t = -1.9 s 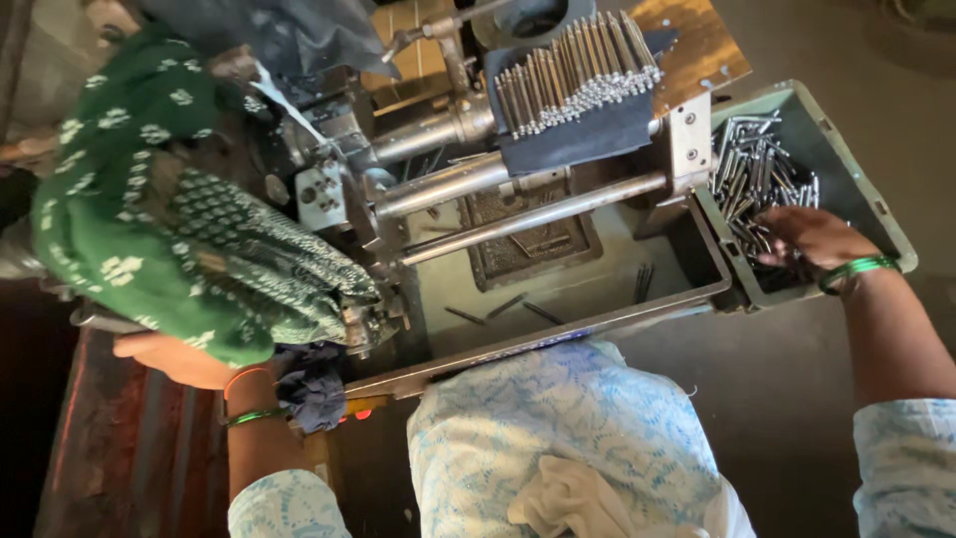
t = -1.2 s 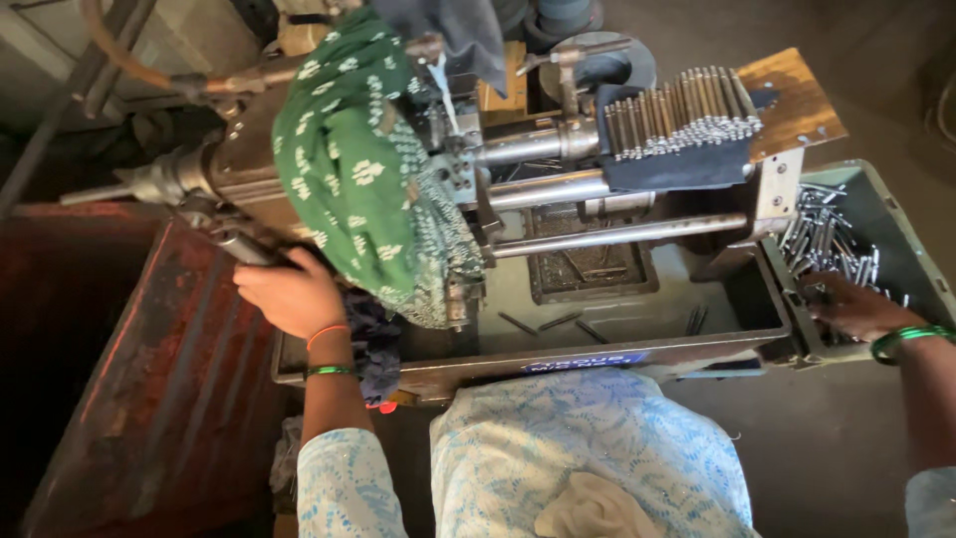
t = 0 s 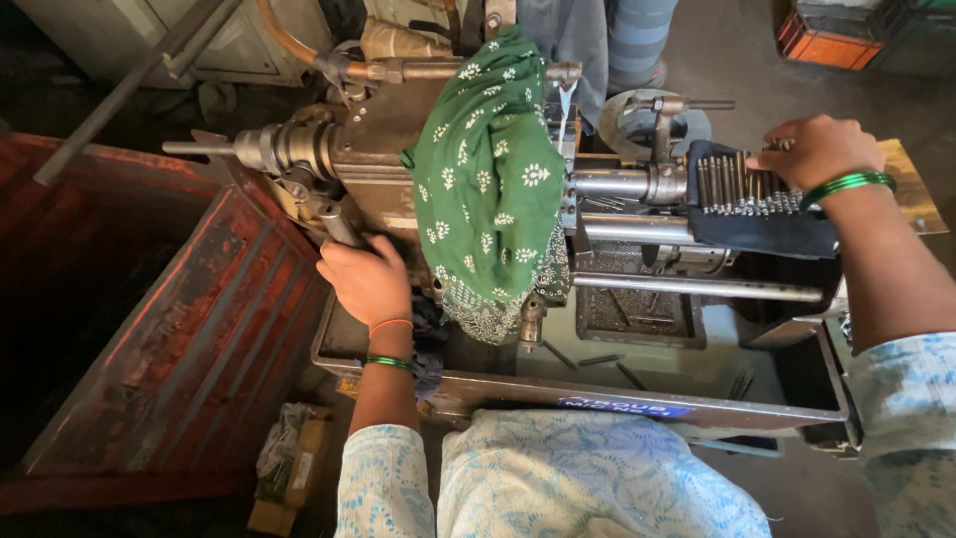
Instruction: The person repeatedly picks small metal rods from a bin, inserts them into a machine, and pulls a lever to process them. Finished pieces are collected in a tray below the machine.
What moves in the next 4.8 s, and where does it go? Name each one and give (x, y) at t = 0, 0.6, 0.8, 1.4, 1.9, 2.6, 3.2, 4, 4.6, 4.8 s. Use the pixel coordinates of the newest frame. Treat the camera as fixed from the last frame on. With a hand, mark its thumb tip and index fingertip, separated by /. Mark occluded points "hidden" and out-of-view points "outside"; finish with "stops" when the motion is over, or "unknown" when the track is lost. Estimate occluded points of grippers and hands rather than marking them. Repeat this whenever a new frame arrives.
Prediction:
small steel rod: (777, 146) (616, 188) (573, 152) (616, 153) (588, 150) (578, 153) hidden hidden hidden hidden
left hand: (370, 237)/(337, 242) (378, 233)/(342, 236) (379, 229)/(345, 234) (382, 231)/(347, 234) (383, 229)/(347, 233) (381, 229)/(347, 235) (385, 233)/(351, 238) (383, 236)/(355, 247) stops
right hand: (744, 166)/(769, 139) (599, 157)/(596, 159) (572, 148)/(572, 151) (648, 138)/(634, 139) (622, 147)/(610, 145) (602, 143)/(572, 144) (627, 172)/(584, 148) (634, 180)/(585, 157) stops

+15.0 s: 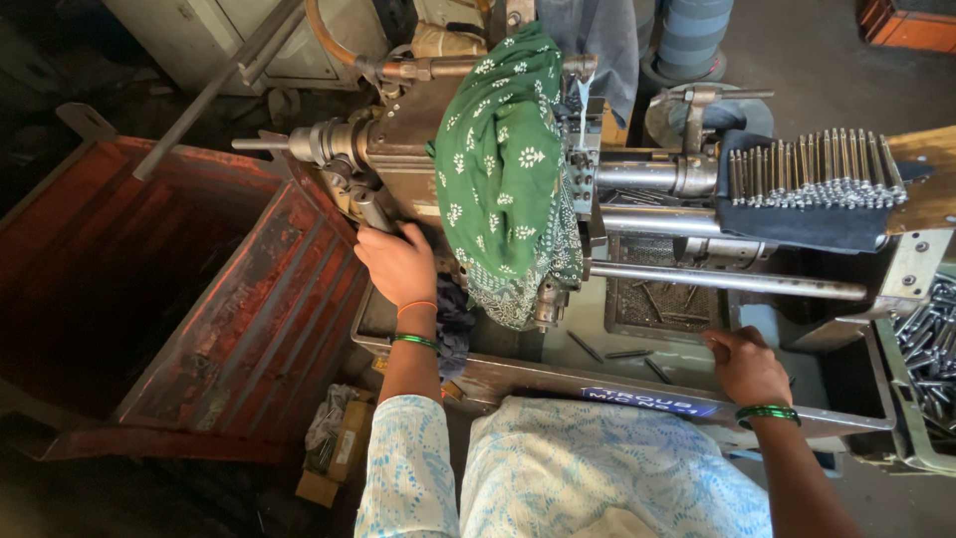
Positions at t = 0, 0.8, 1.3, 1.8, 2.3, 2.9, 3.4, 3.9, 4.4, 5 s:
small steel rod: hidden (661, 254) (642, 194) (625, 139) (595, 139) (582, 139) (577, 135) hidden hidden (587, 134)
right hand: (710, 340)/(703, 331) (655, 262)/(659, 259) (589, 128)/(595, 133) (643, 120)/(643, 127) (629, 134)/(619, 132) (604, 134)/(591, 126) (628, 136)/(588, 132) (636, 140)/(585, 133) (652, 141)/(590, 136) (667, 135)/(596, 141)

